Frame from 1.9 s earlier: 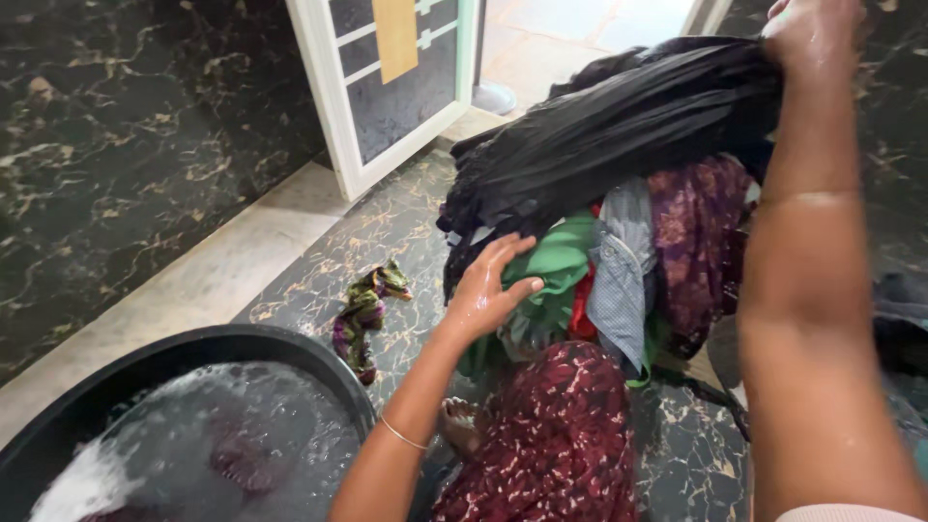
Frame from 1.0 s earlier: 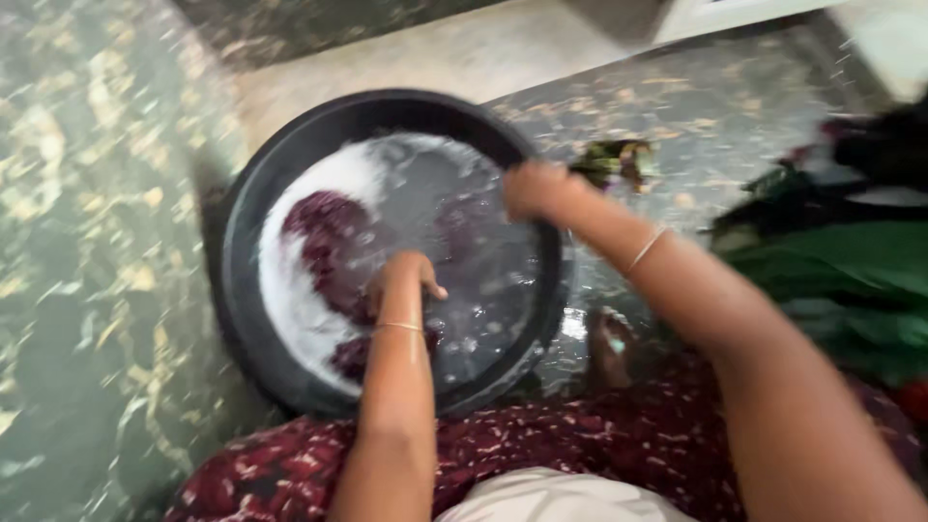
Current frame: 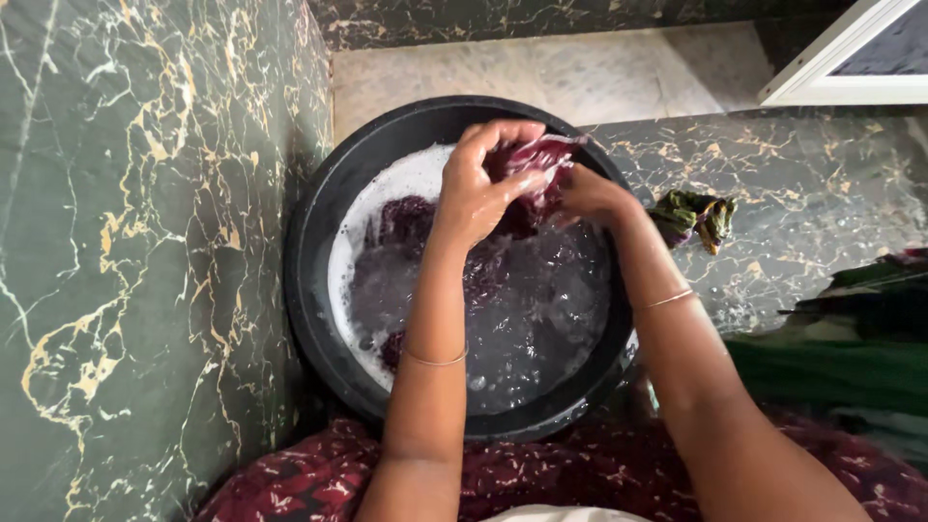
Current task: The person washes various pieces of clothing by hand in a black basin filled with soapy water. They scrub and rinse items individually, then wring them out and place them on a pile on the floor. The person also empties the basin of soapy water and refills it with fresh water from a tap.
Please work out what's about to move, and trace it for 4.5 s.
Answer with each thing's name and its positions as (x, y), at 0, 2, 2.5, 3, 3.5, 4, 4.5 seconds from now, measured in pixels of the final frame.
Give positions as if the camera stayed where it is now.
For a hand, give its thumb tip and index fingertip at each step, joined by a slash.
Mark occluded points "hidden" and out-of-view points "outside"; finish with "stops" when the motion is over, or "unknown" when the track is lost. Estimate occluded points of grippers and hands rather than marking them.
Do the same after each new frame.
plain maroon garment: (531, 181) outside outside outside outside hidden hidden
olive green patterned cloth: (692, 219) (692, 219) (692, 219) (692, 219) (692, 219) (698, 223) (885, 118)
left hand: (535, 182)/(530, 140) outside outside (796, 222)/(790, 176) (573, 264)/(553, 231) (549, 327)/(540, 304) (652, 243)/(627, 192)

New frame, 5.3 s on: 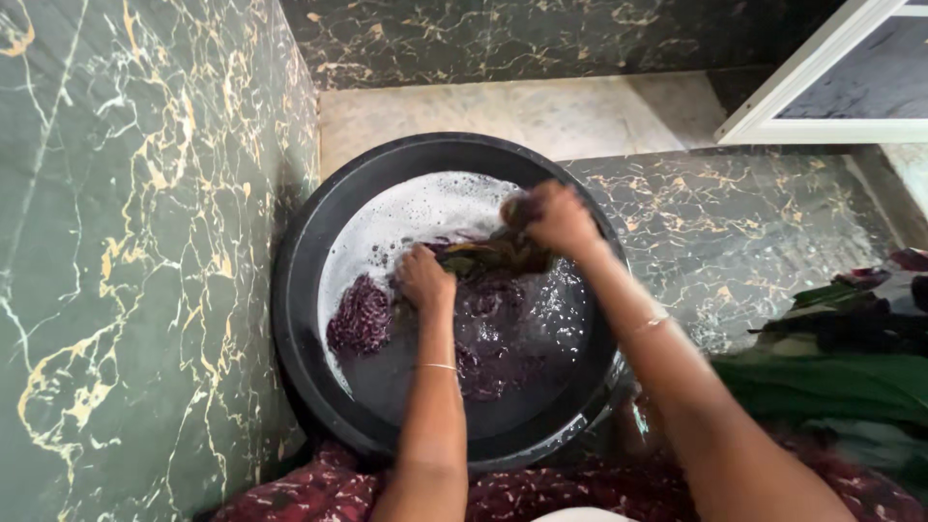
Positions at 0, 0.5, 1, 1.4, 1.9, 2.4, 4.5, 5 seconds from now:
olive green patterned cloth: (496, 249) (520, 238) (546, 226) (520, 263) (483, 304) (511, 258) (881, 118) outside
left hand: (446, 271)/(424, 252) (458, 317)/(448, 313) (512, 231)/(509, 242) (485, 238)/(485, 235) (495, 301)/(468, 284) (506, 219)/(492, 210) (780, 274)/(739, 172) (857, 452)/(920, 379)
right hand: (534, 232)/(539, 191) (516, 306)/(518, 287) (568, 176)/(570, 165) (541, 205)/(533, 201) (508, 324)/(506, 302) (531, 206)/(531, 185) unknown

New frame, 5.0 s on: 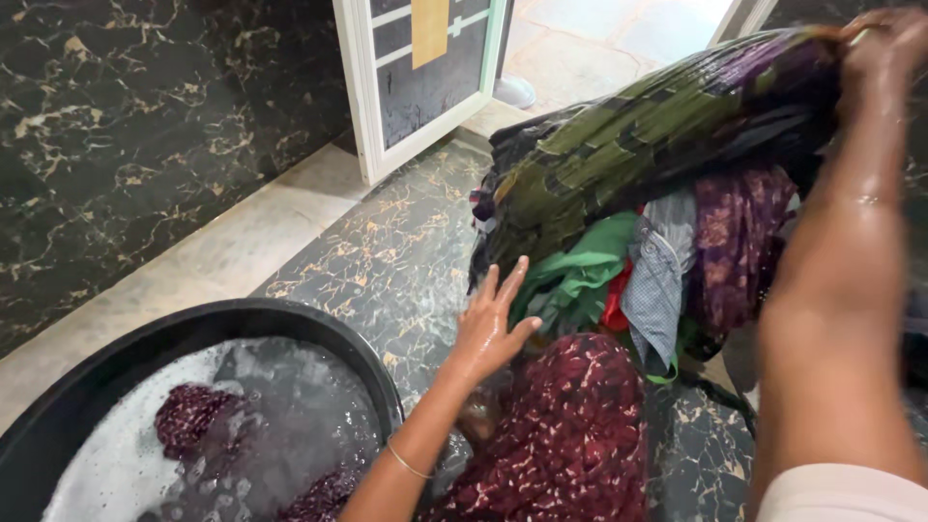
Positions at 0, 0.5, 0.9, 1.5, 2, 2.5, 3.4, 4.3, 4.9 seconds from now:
olive green patterned cloth: (652, 133) (626, 139) (609, 150) (608, 164) stops
purple speckled garment: (200, 421) (200, 421) (200, 421) (200, 421) (200, 421) (200, 421) (311, 393) (315, 461) (325, 342)
left hand: (538, 324)/(521, 258) (554, 328)/(531, 261) (535, 331)/(507, 266) (509, 340)/(480, 285) (366, 354)/(334, 340) (340, 471)/(330, 470) (291, 432)/(234, 432) (274, 398)/(257, 404) (315, 411)/(301, 375)
right hand: (833, 39)/(836, 16) (753, 31)/outside (683, 61)/(696, 39) (698, 68)/(717, 78) (443, 188)/(443, 155) (343, 443)/(319, 426) (279, 301)/(256, 285) (314, 431)/(319, 405) (269, 228)/(304, 216)

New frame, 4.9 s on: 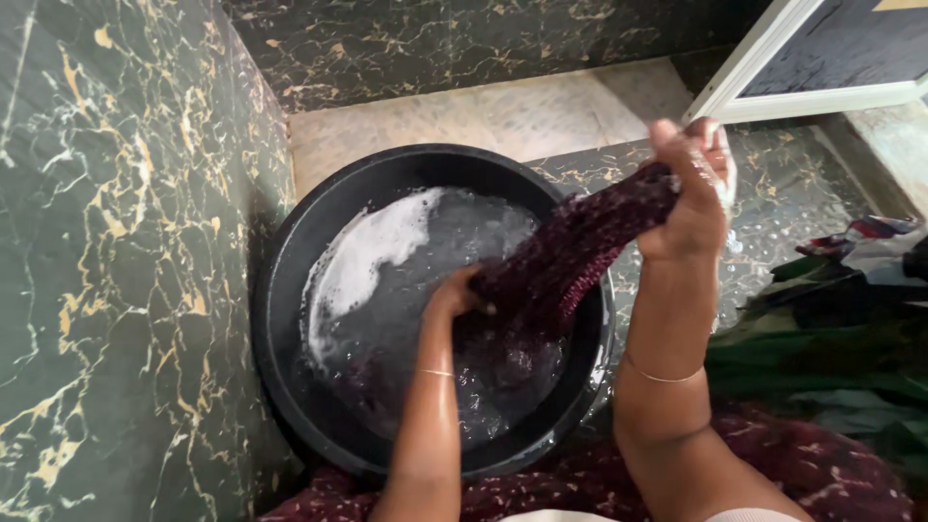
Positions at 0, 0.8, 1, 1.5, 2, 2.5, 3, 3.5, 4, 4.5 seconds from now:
purple speckled garment: (558, 268) (429, 337) (446, 330) (542, 265) (541, 297) (497, 341) (501, 258) (538, 266) (818, 124) outside
left hand: (493, 312)/(497, 273) (462, 359)/(453, 314) (458, 359)/(444, 311) (526, 317)/(520, 266) (512, 335)/(500, 318) (503, 279)/(502, 282) (498, 193)/(495, 191) (628, 307)/(605, 301) outside outside
right hand: (648, 141)/(686, 147) (478, 325)/(483, 296) (486, 316)/(490, 299) (552, 204)/(579, 194) (556, 178)/(575, 171) (510, 251)/(531, 232) (486, 321)/(492, 236) (499, 278)/(489, 253) (746, 112)/(775, 80) outside

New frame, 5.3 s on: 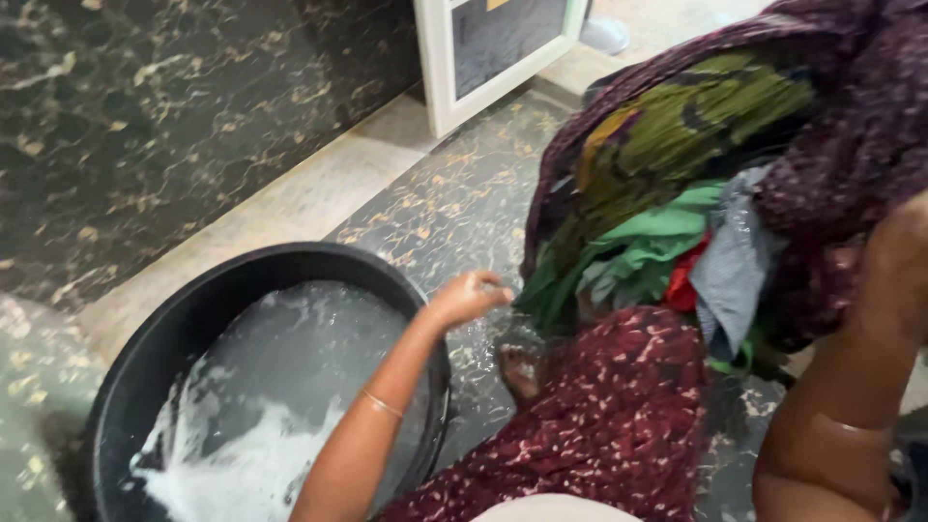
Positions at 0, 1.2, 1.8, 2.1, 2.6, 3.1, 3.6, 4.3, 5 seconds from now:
black plastic basin: (270, 394) (270, 394) (270, 394) (270, 394) (303, 405) (299, 399) (305, 385) (318, 372) (304, 330)
left hand: (505, 297)/(494, 284) (240, 343)/(248, 351) (259, 364)/(262, 361) (282, 345)/(291, 349) (307, 385)/(275, 405) (210, 503)/outside (206, 495)/outside (168, 478)/(166, 497) (146, 349)/(125, 352)

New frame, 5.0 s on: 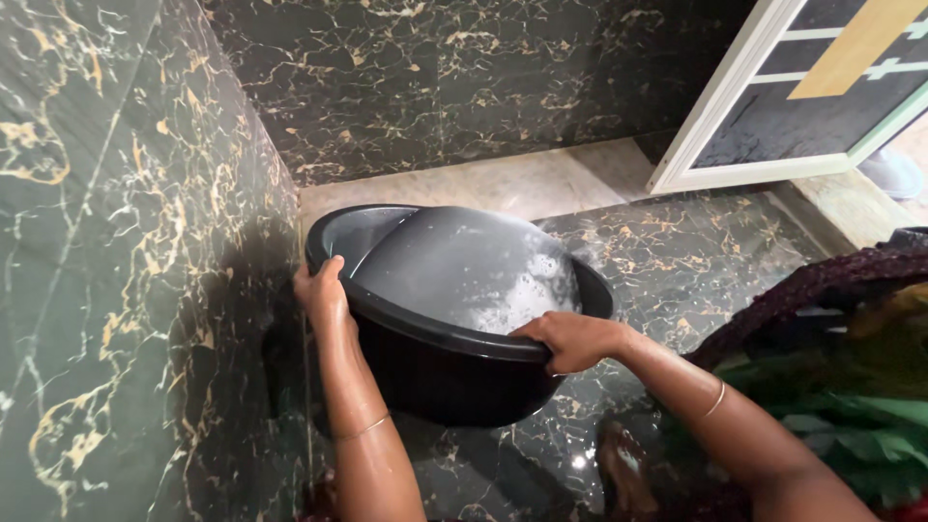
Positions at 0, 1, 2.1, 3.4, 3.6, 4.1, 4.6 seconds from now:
black plastic basin: (457, 312) (458, 291) (446, 292) (459, 295) stops
left hand: (338, 259)/(321, 252) (367, 268)/(335, 236) (350, 251)/(346, 216) (360, 256)/(346, 230) (360, 258)/(344, 232) (363, 259)/(346, 244) (373, 259)/(354, 241)
right hand: (552, 372)/(505, 348) (402, 396)/(398, 333) (531, 315)/(539, 310) (394, 447)/(382, 381) (391, 448)/(379, 377) (438, 362)/(439, 358) (596, 318)/(596, 339)

